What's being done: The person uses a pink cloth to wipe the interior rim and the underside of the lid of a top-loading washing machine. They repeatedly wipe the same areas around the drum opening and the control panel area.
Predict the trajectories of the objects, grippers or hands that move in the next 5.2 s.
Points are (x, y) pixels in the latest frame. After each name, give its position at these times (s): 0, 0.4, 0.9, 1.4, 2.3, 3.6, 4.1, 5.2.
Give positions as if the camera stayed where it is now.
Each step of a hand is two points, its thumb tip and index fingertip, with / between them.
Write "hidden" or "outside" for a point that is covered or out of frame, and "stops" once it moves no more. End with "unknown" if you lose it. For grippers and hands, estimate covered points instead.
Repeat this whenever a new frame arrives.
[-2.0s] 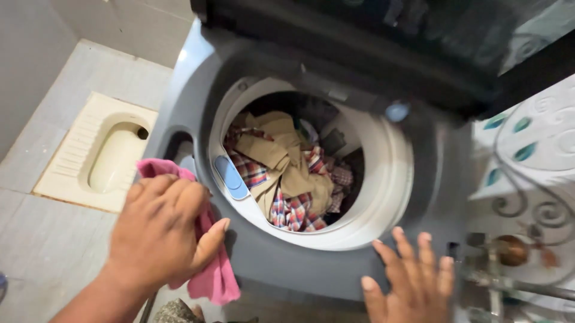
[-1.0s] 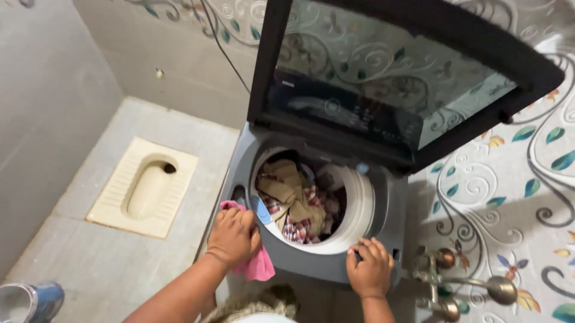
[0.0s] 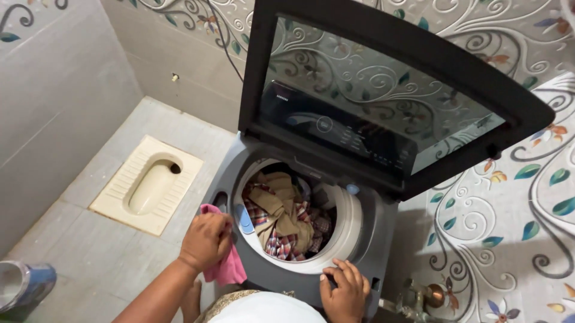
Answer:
pink cloth: (223, 251) (297, 243) (297, 240) (301, 250) (302, 243) (291, 250) (289, 254) (250, 244)
left hand: (229, 235)/(230, 226) (289, 235)/(295, 225) (276, 238)/(284, 220) (282, 244)/(288, 225) (287, 229)/(280, 230) (259, 252)/(273, 227) (258, 247)/(259, 234) (230, 214)/(228, 211)
right hand: (323, 278)/(326, 274) (318, 260)/(309, 253) (298, 250)/(306, 235) (318, 244)/(324, 229) (323, 263)/(317, 250) (311, 272)/(318, 249) (314, 271)/(320, 259) (287, 236)/(288, 233)

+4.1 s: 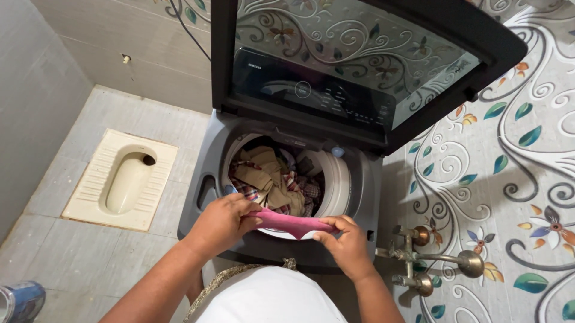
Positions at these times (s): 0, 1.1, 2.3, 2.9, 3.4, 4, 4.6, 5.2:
pink cloth: (289, 223) (248, 222) (232, 228) (233, 230) (220, 220) (263, 219) (263, 220) (268, 225)
left hand: (259, 223)/(257, 210) (223, 196)/(220, 194) (194, 209)/(198, 201) (202, 222)/(192, 207) (217, 222)/(211, 197) (269, 244)/(277, 218) (232, 238)/(222, 207) (214, 241)/(205, 206)
right hand: (316, 234)/(320, 223) (283, 208)/(284, 204) (274, 216)/(270, 212) (262, 237)/(263, 219) (229, 256)/(219, 219) (287, 254)/(277, 232) (256, 250)/(245, 220) (266, 263)/(266, 224)

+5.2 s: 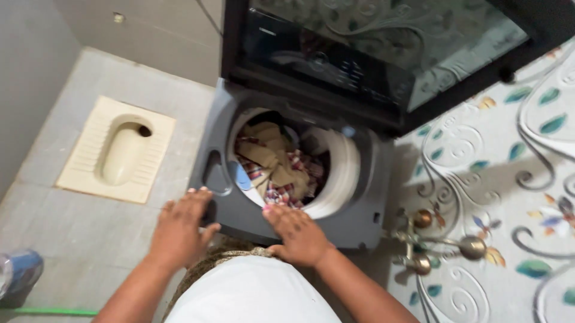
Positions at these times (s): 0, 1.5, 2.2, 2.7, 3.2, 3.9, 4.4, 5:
pink cloth: (272, 211) (367, 192) (362, 175) (366, 177) (313, 139) (271, 131) (233, 120) (225, 134)
left hand: (216, 226)/(207, 189) (231, 127)/(194, 117) (229, 123)/(195, 122) (229, 122)/(196, 120) (227, 123)/(195, 121) (227, 121)/(196, 120) (213, 113)/(199, 120) (205, 111)/(201, 120)
right hand: (268, 250)/(269, 210) (360, 159)/(395, 148) (346, 174)/(366, 151) (374, 158)/(380, 146) (329, 132)/(333, 125) (281, 119)/(280, 112) (241, 118)/(238, 114) (230, 121)/(223, 114)

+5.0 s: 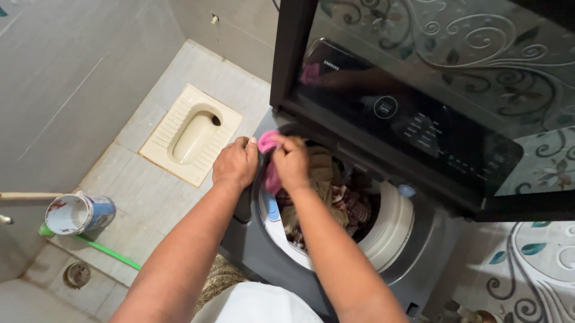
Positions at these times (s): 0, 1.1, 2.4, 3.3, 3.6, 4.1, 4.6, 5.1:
pink cloth: (270, 161) (266, 192) (300, 265) (345, 255) (323, 261) (376, 236) (353, 229) (291, 248)
right hand: (279, 148)/(274, 140) (273, 200)/(271, 192) (316, 273)/(306, 272) (337, 270)/(336, 270) (324, 275)/(319, 272) (370, 259)/(370, 260) (358, 235)/(356, 232) (298, 257)/(297, 249)

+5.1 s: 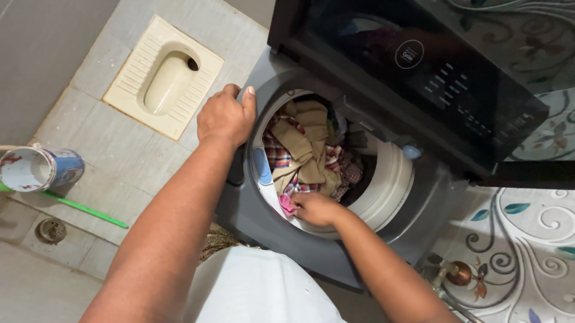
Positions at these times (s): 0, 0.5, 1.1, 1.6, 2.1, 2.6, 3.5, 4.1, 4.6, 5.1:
pink cloth: (288, 205) (272, 139) (270, 127) (264, 136) (275, 121) (299, 104) (270, 120) (284, 112) hidden hidden
right hand: (296, 213)/(294, 206) (274, 140)/(271, 136) (273, 128)/(269, 124) (265, 147)/(266, 144) (279, 117)/(279, 109) (320, 94)/(320, 89) (274, 117)/(273, 109) (291, 112)/(291, 100) (331, 101)/(339, 93) (356, 123)/(373, 120)

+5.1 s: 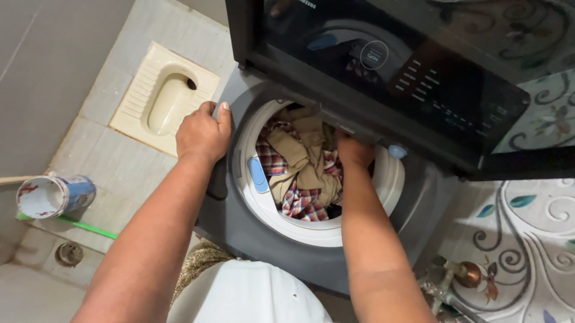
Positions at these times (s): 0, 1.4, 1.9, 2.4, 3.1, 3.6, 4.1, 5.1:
pink cloth: hidden (369, 171) (378, 184) (366, 160) (288, 112) (253, 170) (294, 217) (303, 219)
left hand: (223, 106)/(214, 108) (218, 101)/(209, 105) (220, 108)/(210, 110) (211, 109)/(202, 112) (216, 108)/(207, 110) (212, 107)/(203, 108) (207, 107)/(198, 110) (208, 102)/(199, 107)
right hand: (340, 127)/(358, 122) (381, 175)/(397, 171) (373, 196)/(388, 188) (375, 165)/(390, 157) (299, 109)/(298, 102) (251, 171)/(250, 165) (305, 231)/(302, 225) (304, 225)/(311, 220)

